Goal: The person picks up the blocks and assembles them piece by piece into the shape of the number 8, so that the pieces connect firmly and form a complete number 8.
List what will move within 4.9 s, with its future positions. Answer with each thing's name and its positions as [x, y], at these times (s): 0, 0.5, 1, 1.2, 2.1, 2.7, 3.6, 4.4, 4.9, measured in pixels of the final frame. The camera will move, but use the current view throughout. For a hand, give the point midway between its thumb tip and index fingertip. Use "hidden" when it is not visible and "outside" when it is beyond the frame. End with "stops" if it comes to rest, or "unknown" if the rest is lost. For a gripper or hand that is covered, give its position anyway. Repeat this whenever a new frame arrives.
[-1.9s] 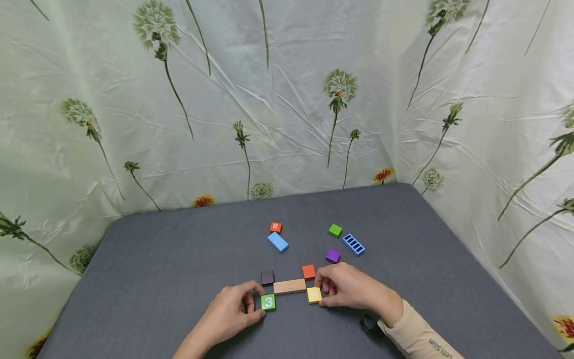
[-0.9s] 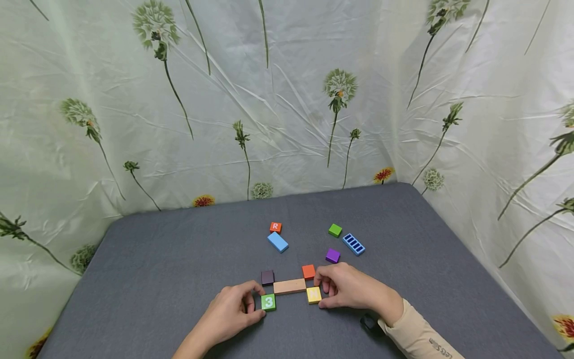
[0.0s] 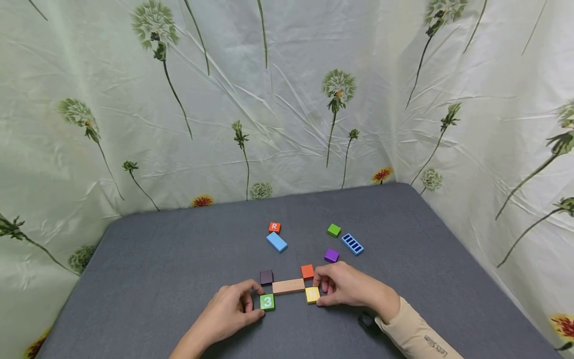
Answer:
left hand: [262, 308] [252, 274] [256, 237] [258, 232] [272, 229] [272, 227] [274, 225] [272, 224] [265, 227]

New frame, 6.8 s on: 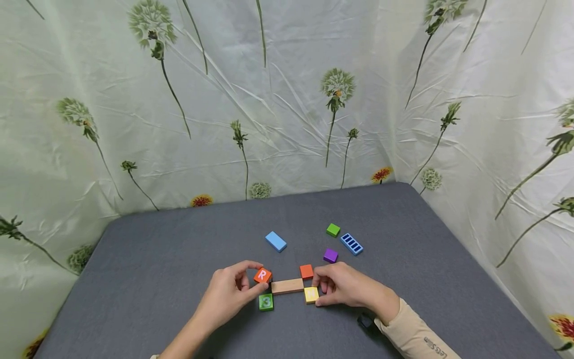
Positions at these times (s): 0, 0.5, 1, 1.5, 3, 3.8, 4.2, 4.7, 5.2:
red square block with white letter R: [263, 276] [270, 300] [275, 316] [275, 321] [275, 323] [274, 320] stops
left hand: [263, 281] [271, 306] [277, 323] [277, 327] [272, 332] stops

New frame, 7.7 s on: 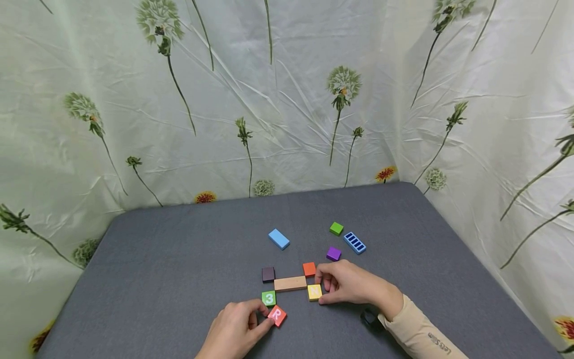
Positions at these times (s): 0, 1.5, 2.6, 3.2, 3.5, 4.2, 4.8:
right hand: [317, 297] [328, 266] [341, 235] stops

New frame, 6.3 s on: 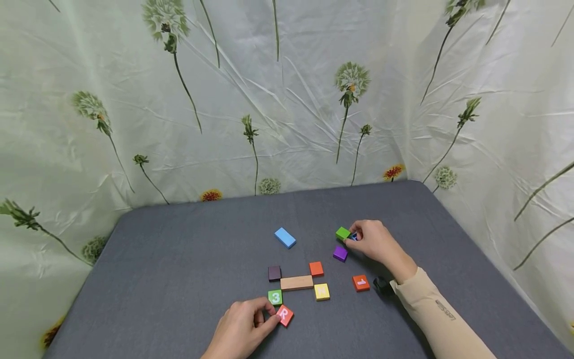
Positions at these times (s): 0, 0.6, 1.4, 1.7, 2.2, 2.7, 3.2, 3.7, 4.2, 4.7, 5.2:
plain green square block: [343, 234] [341, 240] [344, 256] [342, 262] [339, 272] [335, 283] [334, 292] [329, 306] [328, 317] stops
right hand: [347, 239] [346, 248] [349, 264] [346, 271] [342, 280] [339, 293] [340, 302] [335, 316] [334, 327] [333, 329] [329, 331]

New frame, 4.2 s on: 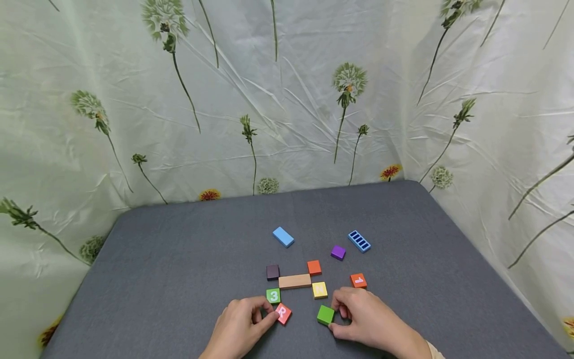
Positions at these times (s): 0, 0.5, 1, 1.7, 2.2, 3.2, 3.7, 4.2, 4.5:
plain green square block: [326, 315] [326, 316] [324, 316] [323, 315] [319, 312] [317, 309] stops
right hand: [332, 325] [331, 327] [327, 328] [324, 325] [320, 322] [317, 319] stops

